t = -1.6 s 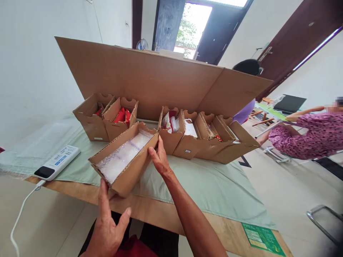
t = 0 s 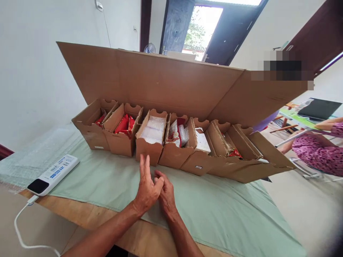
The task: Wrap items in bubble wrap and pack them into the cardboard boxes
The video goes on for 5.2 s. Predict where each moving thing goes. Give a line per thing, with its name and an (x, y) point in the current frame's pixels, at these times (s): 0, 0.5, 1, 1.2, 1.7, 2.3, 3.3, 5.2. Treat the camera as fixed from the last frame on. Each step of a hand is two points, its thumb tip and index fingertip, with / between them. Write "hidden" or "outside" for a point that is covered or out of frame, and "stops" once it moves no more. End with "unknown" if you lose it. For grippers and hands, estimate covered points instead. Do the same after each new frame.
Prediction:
cardboard box with red snack packets: (123, 128) (125, 129) (124, 158) (144, 191) (150, 191) (217, 185) (210, 180) (210, 180)
left hand: (157, 175)/(147, 155) (109, 176)/(101, 165) (70, 172)/(73, 164) (84, 178)/(92, 166) (107, 194)/(116, 181) (159, 177)/(154, 164) (148, 162)/(139, 148) (53, 150)/(49, 150)
right hand: (154, 178)/(154, 172) (124, 143)/(127, 127) (131, 182)/(123, 180) (189, 207)/(183, 196) (174, 238)/(177, 217) (226, 215)/(229, 207) (268, 205)/(269, 194) unknown

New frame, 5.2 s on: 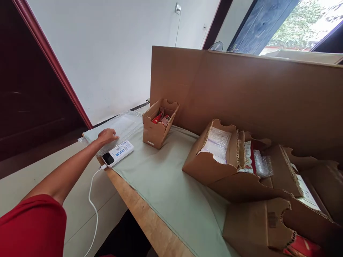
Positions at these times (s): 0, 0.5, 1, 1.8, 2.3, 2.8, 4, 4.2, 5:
bubble wrap sheet: (115, 128) (120, 134) (176, 216) (196, 240) (189, 256) outside (178, 245) (178, 249) (179, 252)
left hand: (119, 136)/(117, 134) (112, 126)/(109, 128) (171, 240)/(157, 231) unknown

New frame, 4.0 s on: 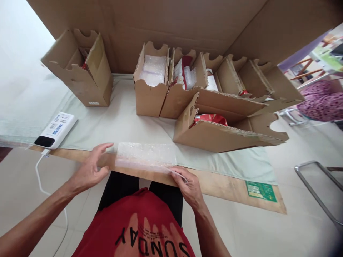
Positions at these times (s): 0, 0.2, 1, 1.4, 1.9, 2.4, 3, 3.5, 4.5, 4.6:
bubble wrap sheet: (145, 159) (144, 161) (146, 162) (159, 154) (157, 155) (163, 152) (139, 148) (139, 147) (148, 147) (148, 147)
left hand: (111, 168)/(115, 150) (122, 168)/(127, 151) (122, 153)/(119, 155) (133, 143)/(132, 132) (150, 167)/(159, 154) (145, 155)/(154, 143) (124, 147)/(123, 146) (124, 151)/(121, 141) (135, 153)/(139, 139) (135, 153)/(140, 140)
right hand: (172, 172)/(166, 170) (169, 169)/(166, 167) (172, 159)/(172, 161) (190, 156)/(190, 152) (170, 176)/(168, 162) (187, 168)/(184, 161) (161, 137)/(157, 135) (135, 172)/(127, 160) (147, 171)/(144, 164) (147, 168)/(144, 162)

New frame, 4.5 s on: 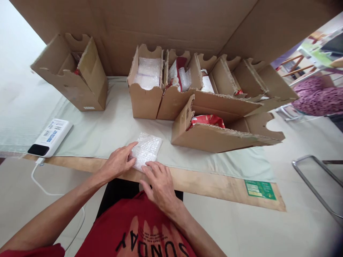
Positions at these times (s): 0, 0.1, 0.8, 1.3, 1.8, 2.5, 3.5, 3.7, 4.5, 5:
cardboard box with red snack packets: (219, 125) (219, 125) (219, 125) (219, 125) (219, 125) (219, 125) (232, 159) (194, 144) (132, 141) (129, 128)
bubble wrap sheet: (146, 151) (146, 151) (144, 149) (142, 159) (239, 150) (235, 127) (244, 156) stops
left hand: (133, 157)/(137, 143) (133, 157)/(137, 144) (137, 151)/(138, 143) (141, 157)/(133, 139) (158, 162)/(154, 138) (158, 164)/(164, 158) (188, 168)/(182, 149) (168, 165)/(164, 152) (113, 163)/(111, 157) (100, 120)/(100, 108)
right hand: (146, 176)/(142, 168) (146, 173)/(142, 166) (150, 163)/(145, 156) (154, 164)/(155, 154) (234, 168)/(234, 161) (233, 126)/(230, 125) (233, 175)/(229, 174) (214, 171)/(214, 167) (158, 161)/(163, 149) (158, 167)/(161, 152)

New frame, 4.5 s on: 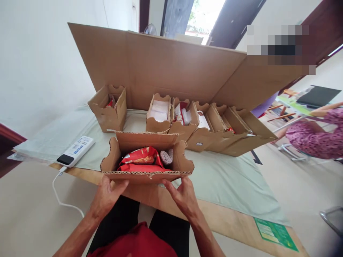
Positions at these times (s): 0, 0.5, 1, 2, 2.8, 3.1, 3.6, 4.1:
cardboard box with red snack packets: (146, 158) (143, 148) (133, 140) (137, 112) stops
cardboard box with red and white packets: (109, 109) (109, 109) (109, 109) (109, 109) (107, 115) (116, 141) (133, 153) (163, 157)
left hand: (127, 177)/(124, 172) (122, 140)/(122, 131) (124, 167)/(126, 157) (125, 138)/(123, 133) (84, 142)/(80, 138) (77, 147)/(78, 142) (93, 153)/(104, 150) (128, 163)/(132, 156)
right hand: (165, 179)/(169, 169) (163, 187)/(167, 173) (147, 170)/(144, 165) (140, 156)/(135, 151) (109, 122)/(108, 124) (132, 156)/(128, 157) (157, 188)/(166, 162) (176, 179)/(182, 165)

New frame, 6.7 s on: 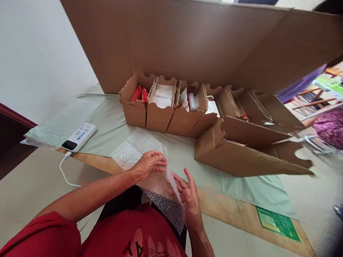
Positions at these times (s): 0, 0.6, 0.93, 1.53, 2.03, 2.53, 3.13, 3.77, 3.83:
bubble wrap sheet: (150, 175) (168, 171) (164, 171) (169, 179) (170, 179) (174, 189) (173, 187) (175, 161) (175, 162)
left hand: (164, 157)/(163, 159) (142, 175)/(140, 168) (131, 188)/(143, 168) (134, 169)/(133, 170) (139, 159)/(138, 153) (144, 151)/(142, 152) (166, 192)/(172, 188) (161, 177)/(166, 172) (160, 177)/(165, 172)
right hand: (186, 186)/(184, 169) (200, 180)/(212, 171) (197, 212)/(202, 192) (217, 207)/(213, 211) (207, 194)/(209, 187) (204, 214)/(204, 216) (177, 218)/(171, 223) (181, 184)/(175, 174) (179, 186)/(174, 176)

